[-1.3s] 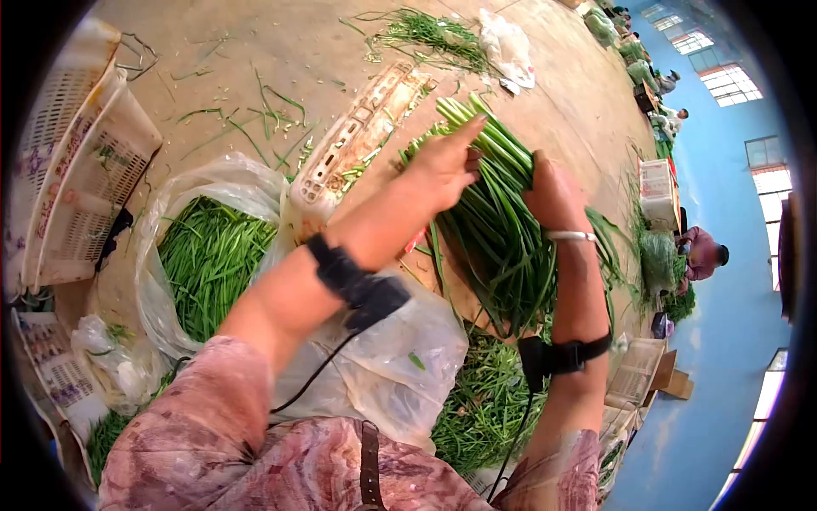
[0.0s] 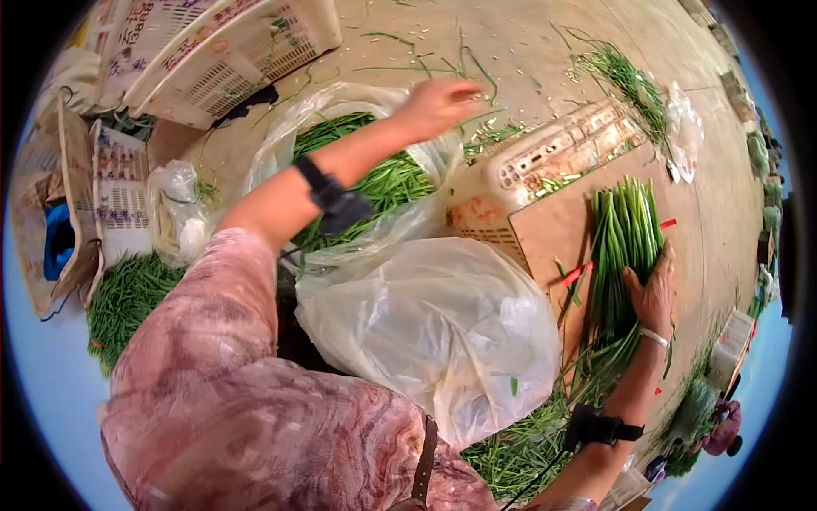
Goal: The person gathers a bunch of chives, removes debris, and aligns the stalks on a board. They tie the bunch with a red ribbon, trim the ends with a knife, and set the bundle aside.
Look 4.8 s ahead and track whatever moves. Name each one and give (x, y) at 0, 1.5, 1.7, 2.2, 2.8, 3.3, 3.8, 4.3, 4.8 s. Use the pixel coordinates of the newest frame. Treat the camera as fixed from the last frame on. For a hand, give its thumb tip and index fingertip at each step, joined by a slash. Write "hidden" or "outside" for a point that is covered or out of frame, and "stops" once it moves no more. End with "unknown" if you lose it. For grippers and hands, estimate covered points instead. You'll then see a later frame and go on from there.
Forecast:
thick pile of unsorted chives: (364, 176) (364, 176) (364, 176) (364, 176) (364, 176) (364, 176) (364, 176) (358, 168) (344, 164)
left hand: (472, 114)/(473, 95) (373, 116)/(370, 117) (375, 137)/(375, 118) (390, 223)/(393, 186) (386, 235)/(392, 190) (387, 233)/(389, 186) (394, 225)/(389, 181) (378, 209)/(380, 176) (326, 181)/(308, 156)
right hand: (628, 267)/(668, 236) (631, 273)/(645, 245) (627, 270)/(639, 246) (621, 287)/(633, 265) (423, 218)/(417, 202) (444, 246)/(444, 245) (445, 242)/(446, 242) (446, 234)/(445, 232) (441, 229)/(443, 223)

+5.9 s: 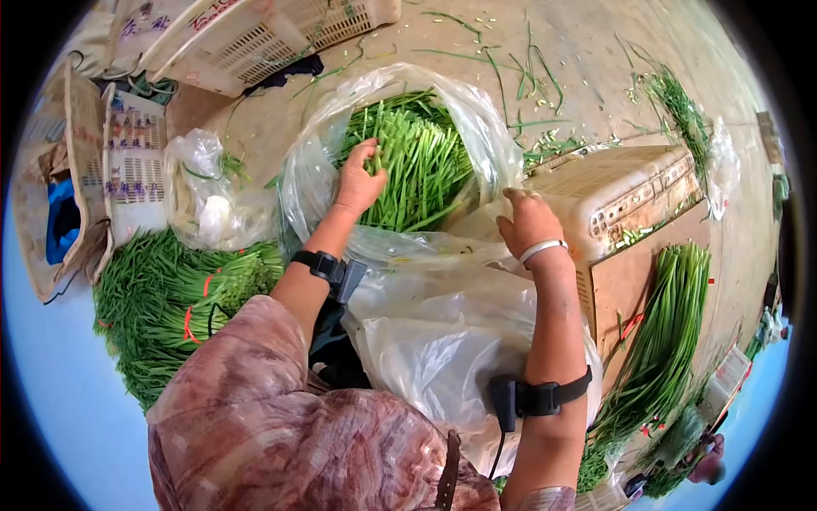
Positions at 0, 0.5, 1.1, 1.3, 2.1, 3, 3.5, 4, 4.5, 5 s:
small handful of chives: hidden hidden (384, 176) (379, 175) (380, 183) (410, 196) (369, 198) (546, 158) hidden outside
left hand: (386, 163)/(376, 147) (412, 167)/(389, 138) (387, 178)/(380, 163) (387, 175)/(378, 161) (386, 181)/(385, 170) (403, 165)/(392, 133) (414, 183)/(416, 121) (384, 143)/(384, 122) unknown
right hand: (502, 217)/(509, 196) (509, 212)/(515, 186) (492, 183)/(500, 155) (458, 186)/(465, 169) (396, 194)/(401, 179) (402, 187)/(413, 181) (358, 192)/(366, 181) (705, 89)/(685, 63) unknown

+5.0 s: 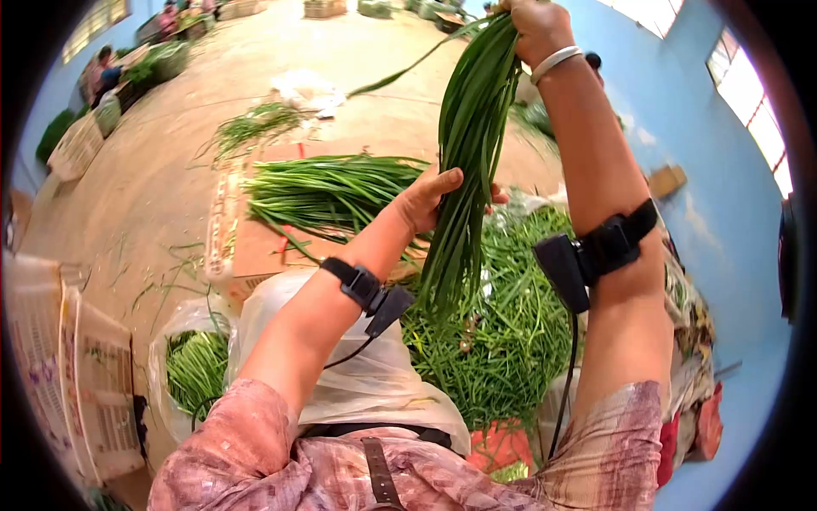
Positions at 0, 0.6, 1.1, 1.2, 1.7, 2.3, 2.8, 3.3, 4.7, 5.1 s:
small handful of chives: (468, 153) (453, 224) (413, 244) (413, 245) (391, 250) (397, 269) (397, 272) (398, 269) (413, 281) (408, 282)
left hand: (458, 171)/(491, 171) (429, 259)/(442, 242) (386, 272)/(402, 260) (388, 275)/(402, 260) (362, 280)/(379, 269) (376, 301)/(388, 284) (375, 306)/(389, 292) (370, 304)/(384, 292) (377, 319)/(395, 301) (368, 320)/(386, 305)
right hand: (503, 0)/(502, 5) (530, 221)/(525, 217) (511, 249)/(500, 246) (506, 254)/(495, 255) (513, 275)/(502, 274) (473, 263)/(467, 265) (522, 272)/(534, 270) (489, 266)/(484, 270) (501, 261)/(482, 269) (490, 278)/(477, 270)

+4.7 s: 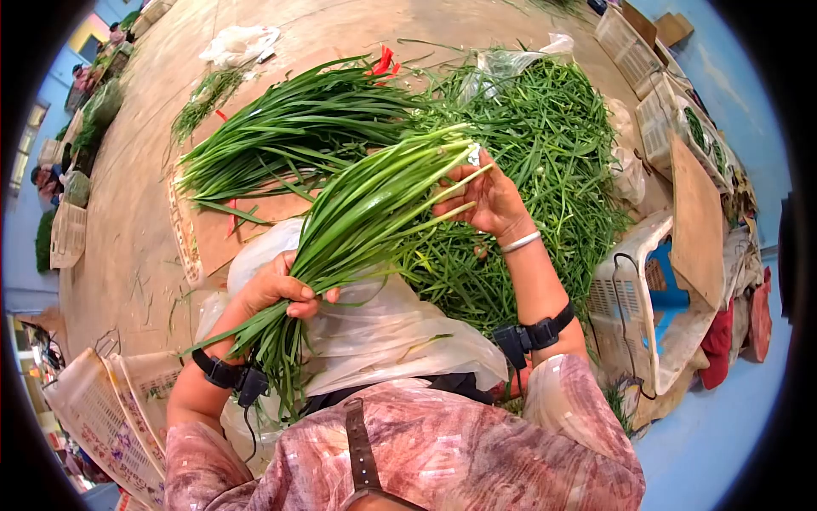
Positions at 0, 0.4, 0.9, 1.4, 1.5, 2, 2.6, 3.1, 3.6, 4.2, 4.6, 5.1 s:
small handful of chives: (347, 224) (344, 225) (331, 220) (336, 228) (355, 221) (320, 226) (317, 234) (303, 247) (300, 263) (293, 268) (242, 259) (256, 156)
left hand: (310, 294)/(336, 256) (304, 296)/(327, 264) (296, 296)/(320, 267) (291, 295)/(310, 275) (292, 280)/(313, 254) (254, 253)/(274, 215) (259, 259)/(275, 224) (255, 264)/(273, 232) (253, 271)/(262, 241) (254, 272)/(263, 244) (197, 253)/(204, 220) (182, 133)/(215, 86)
right hand: (473, 152)/(447, 170) (455, 184)/(438, 174) (577, 186)/(567, 165) (543, 183)/(542, 168) (513, 170)/(501, 146) (414, 195)/(416, 185) (407, 216)/(408, 217) (402, 203)/(403, 179) (413, 182)/(411, 183) (340, 156)/(317, 138) (318, 236)/(307, 199) (299, 236)/(286, 211)

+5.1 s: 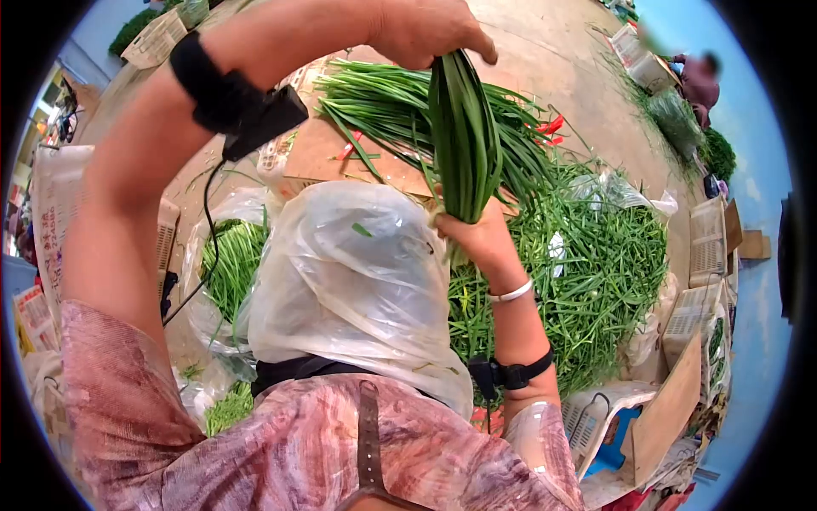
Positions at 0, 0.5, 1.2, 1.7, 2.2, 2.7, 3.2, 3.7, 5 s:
left hand: (430, 57)/(484, 53) (449, 192)/(441, 201) (485, 161)/(508, 179) (468, 151)/(509, 166) (485, 171)/(511, 191) (473, 165)/(504, 179) (476, 175)/(499, 182) (493, 183)/(504, 187) (502, 175)/(512, 178)
right hand: (435, 220)/(435, 190) (468, 193)/(449, 194) (525, 195)/(533, 189) (487, 191)/(498, 184) (454, 211)/(456, 201) (597, 208)/(614, 197) (488, 204)/(504, 198) (521, 205)/(523, 204) (589, 182)/(586, 179)

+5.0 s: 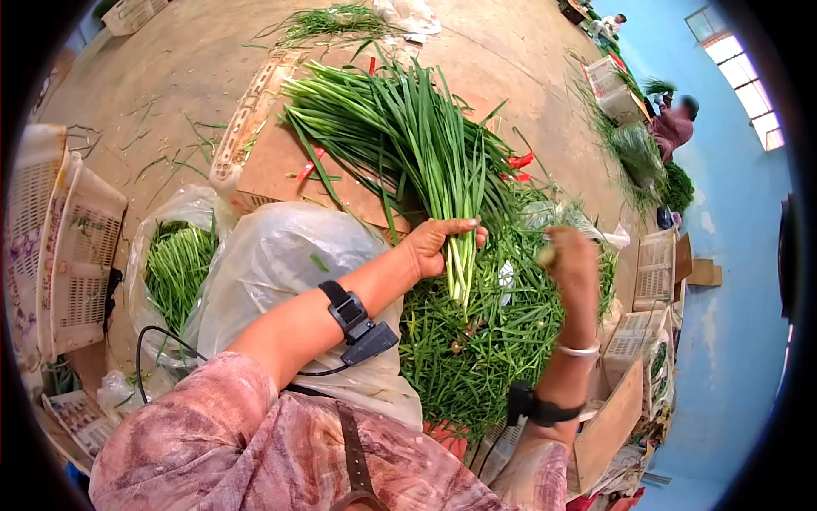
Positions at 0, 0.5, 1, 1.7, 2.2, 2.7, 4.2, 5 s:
large bunch of cleaned chives: (364, 118) (364, 118) (364, 118) (364, 118) (364, 118) (364, 118) (384, 137) (384, 129)
small handful of chives: (440, 166) (457, 176) (479, 64) (527, 89) (521, 263) (449, 283) hidden hidden
left hand: (470, 218)/(478, 220) (477, 229)/(478, 226) (415, 146)/(418, 111) (449, 147)/(444, 66) (448, 238)/(455, 220) (393, 286)/(391, 282) (320, 123)/(363, 65) (324, 116)/(355, 74)
right hand: (558, 241)/(555, 235) (500, 213)/(480, 223) (414, 97)/(422, 63) (483, 88)/(486, 66) (552, 266)/(538, 233) (404, 323)/(461, 256) (371, 93)/(370, 92) (365, 80)/(366, 86)

